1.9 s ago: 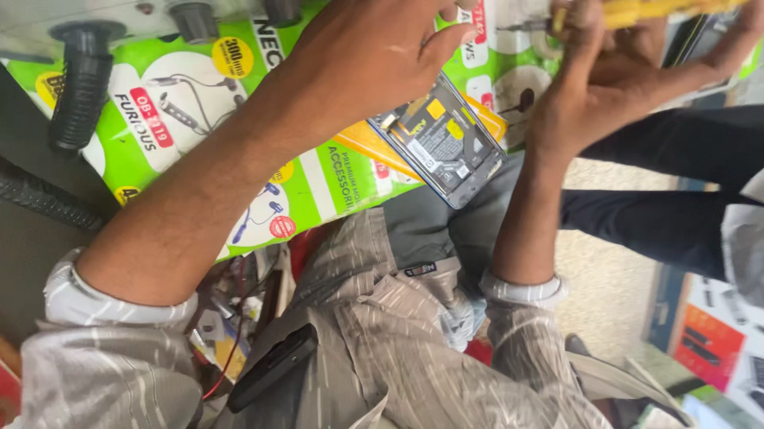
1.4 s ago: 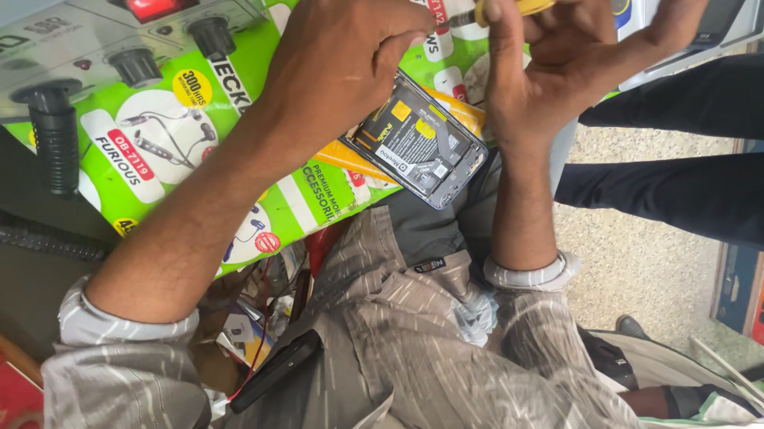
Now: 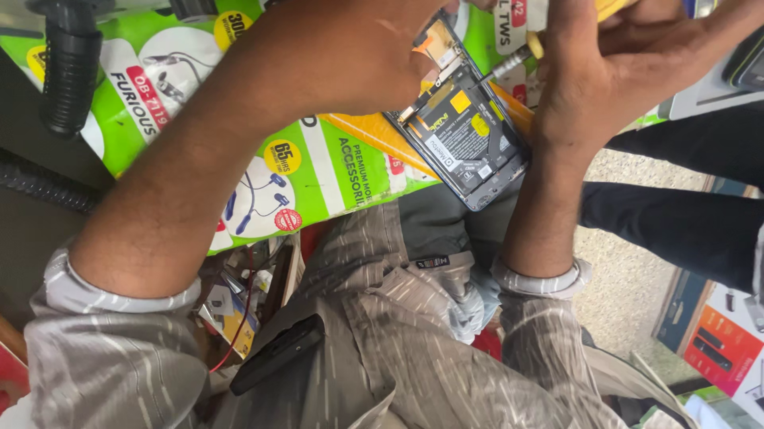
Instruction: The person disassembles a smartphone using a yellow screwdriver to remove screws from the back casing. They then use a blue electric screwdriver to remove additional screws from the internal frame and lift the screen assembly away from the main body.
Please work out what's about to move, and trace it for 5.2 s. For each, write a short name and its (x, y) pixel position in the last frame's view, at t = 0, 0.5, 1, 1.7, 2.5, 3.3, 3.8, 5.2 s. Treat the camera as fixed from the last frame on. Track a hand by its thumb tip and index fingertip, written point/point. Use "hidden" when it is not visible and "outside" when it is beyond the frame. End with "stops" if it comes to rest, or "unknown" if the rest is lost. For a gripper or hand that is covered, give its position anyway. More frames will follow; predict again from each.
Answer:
yellow screwdriver: (600, 10) (578, 8) (539, 36) (526, 34) (547, 17) (556, 17) (558, 17) (587, 50)
smartphone with open back: (454, 119) (457, 137) hidden hidden hidden hidden hidden hidden
left hand: (430, 62)/(451, 10) (436, 78)/(462, 24) unknown
right hand: (572, 3)/outside (564, 1)/outside outside outside outside/(582, 11) outside/(593, 18) outside/(592, 27) (599, 59)/(608, 32)

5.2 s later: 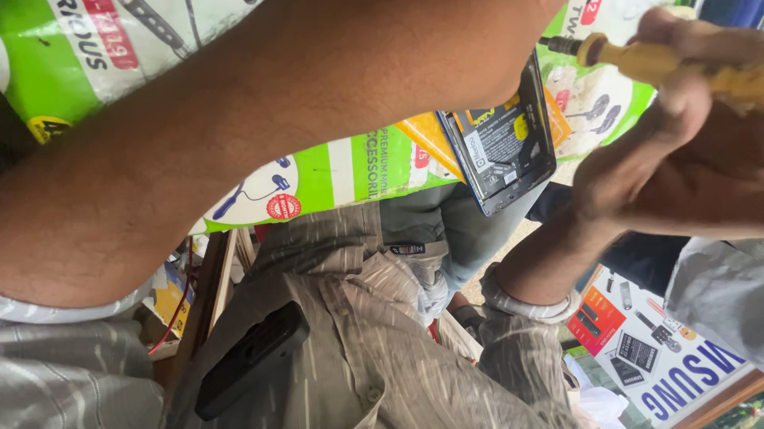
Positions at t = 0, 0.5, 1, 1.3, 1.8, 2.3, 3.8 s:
yellow screwdriver: (663, 64) (664, 96) (683, 74) (706, 66) (678, 74) (678, 87) (663, 110)
flat yellow-orange box: (448, 137) (448, 137) (484, 110) (509, 92) (555, 58) stops
right hand: (679, 80)/(687, 51) (642, 79)/(686, 62) (663, 96)/outside (677, 79)/outside (664, 75)/outside (647, 81)/outside (636, 88)/outside

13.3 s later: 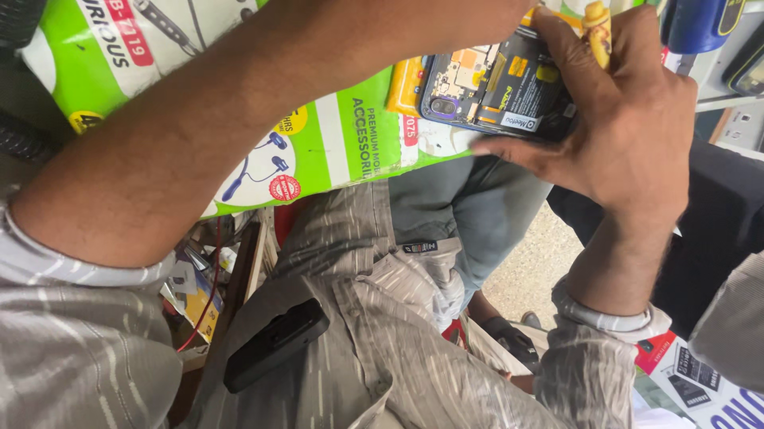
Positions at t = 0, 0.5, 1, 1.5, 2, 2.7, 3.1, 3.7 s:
yellow screwdriver: (597, 36) outside outside outside (657, 3) (653, 7) (658, 9) (679, 7)
smartphone with open back: (507, 86) outside (753, 54) outside (756, 88) (750, 88) (745, 86) (748, 102)
right hand: (488, 152)/(558, 18) (732, 230)/outside (763, 136)/outside (734, 151)/(696, 40) (728, 150)/(701, 35) (721, 147)/(691, 35) (728, 149)/(693, 34) (726, 163)/(720, 65)

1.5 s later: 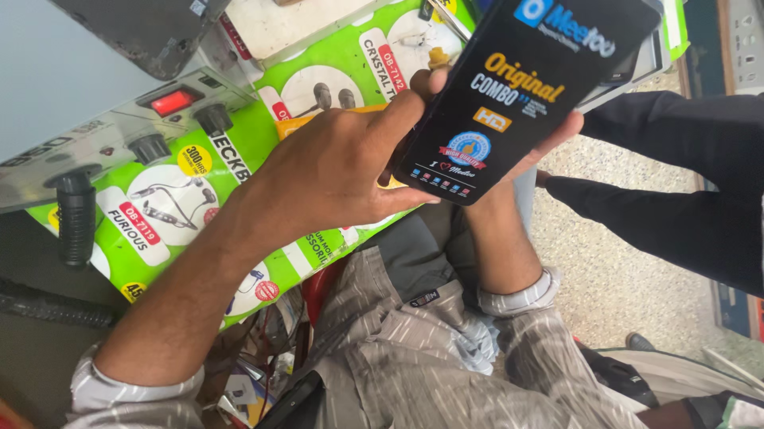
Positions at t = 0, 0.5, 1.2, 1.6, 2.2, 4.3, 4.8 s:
smartphone with open back: (523, 86) (517, 90) (515, 91) (508, 92) (515, 102) hidden hidden
left hand: (432, 203)/(424, 100) (432, 207)/(427, 95) (435, 203)/(423, 125) (435, 201)/(428, 115) (421, 197)/(418, 114) unknown
right hand: (585, 121)/(482, 71) (582, 122)/(482, 68) (575, 122)/(480, 69) (574, 123)/(476, 70) (570, 137)/(500, 81) (478, 93)/(485, 99) (513, 115)/(518, 117)

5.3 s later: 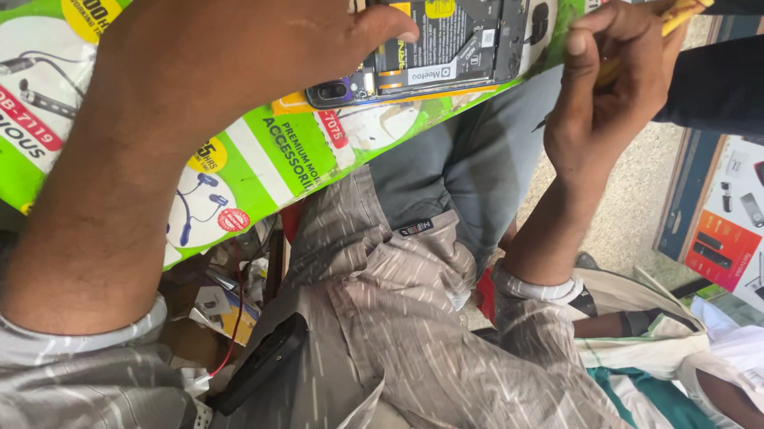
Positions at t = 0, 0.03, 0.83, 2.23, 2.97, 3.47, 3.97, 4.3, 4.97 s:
yellow screwdriver: (633, 54) (633, 54) outside hidden outside outside outside outside outside
smartphone with open back: (418, 54) (419, 55) (416, 50) (446, 1) hidden hidden (427, 48) stops
left hand: (375, 35)/(335, 8) (375, 35)/(335, 8) (416, 35)/outside outside unknown
right hand: (574, 29)/(583, 32) (573, 29)/(580, 32) outside outside (411, 41)/(420, 46) (397, 47)/(412, 52) outside outside outside

